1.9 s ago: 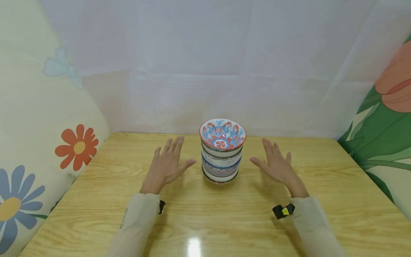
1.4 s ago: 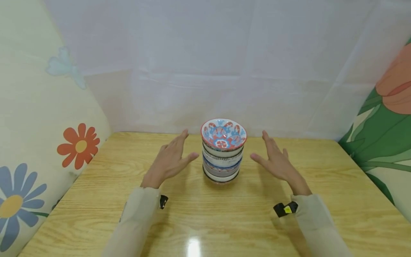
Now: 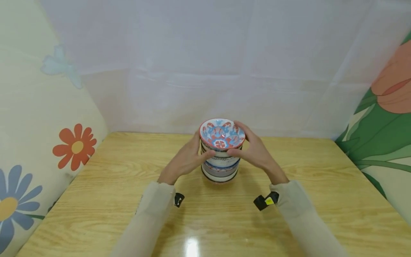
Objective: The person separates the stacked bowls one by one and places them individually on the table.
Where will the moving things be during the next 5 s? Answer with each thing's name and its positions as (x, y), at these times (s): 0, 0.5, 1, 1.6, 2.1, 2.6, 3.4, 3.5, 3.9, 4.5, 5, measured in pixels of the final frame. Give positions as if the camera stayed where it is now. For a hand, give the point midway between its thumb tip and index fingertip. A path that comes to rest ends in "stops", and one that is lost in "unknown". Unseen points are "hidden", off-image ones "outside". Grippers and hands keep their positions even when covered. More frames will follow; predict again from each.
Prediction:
red and blue floral bowl: (222, 136) (222, 135) (222, 135) (230, 127) (242, 123) (257, 125) (268, 144) (268, 146) (266, 155) (261, 165) (260, 167)
right hand: (224, 135) (220, 135) (222, 135) (231, 128) (244, 124) (258, 127) (269, 145) (269, 148) (266, 157) (260, 165) (258, 168)

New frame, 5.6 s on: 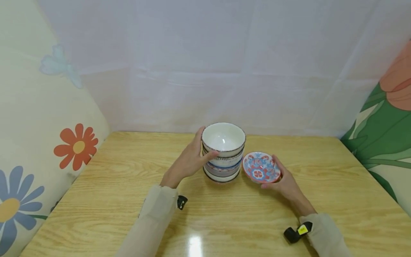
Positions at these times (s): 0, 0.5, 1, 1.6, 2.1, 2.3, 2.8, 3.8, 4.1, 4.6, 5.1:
white bowl with dark rim: (223, 139) (223, 139) (223, 139) (223, 139) (223, 139) (223, 139) (223, 139) (223, 139) (224, 139) (226, 135) (231, 131)
right hand: (260, 170) (260, 171) (260, 164) (250, 146) (236, 138) (232, 137) (222, 136) (221, 138) (222, 138) (224, 134) (230, 130)

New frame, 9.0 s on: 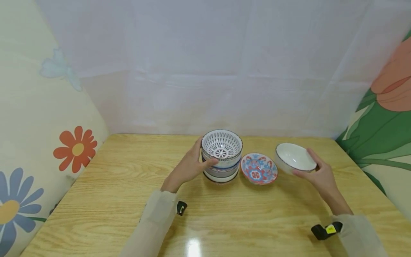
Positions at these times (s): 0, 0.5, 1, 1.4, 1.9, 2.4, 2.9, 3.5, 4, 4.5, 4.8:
white bowl with dark rim: (295, 159) (299, 164) (301, 167) (300, 168) stops
right hand: (295, 157) (298, 163) (299, 167) (299, 168) (297, 169) (297, 170) (296, 171) (296, 164) (291, 154) (278, 151) (270, 150)

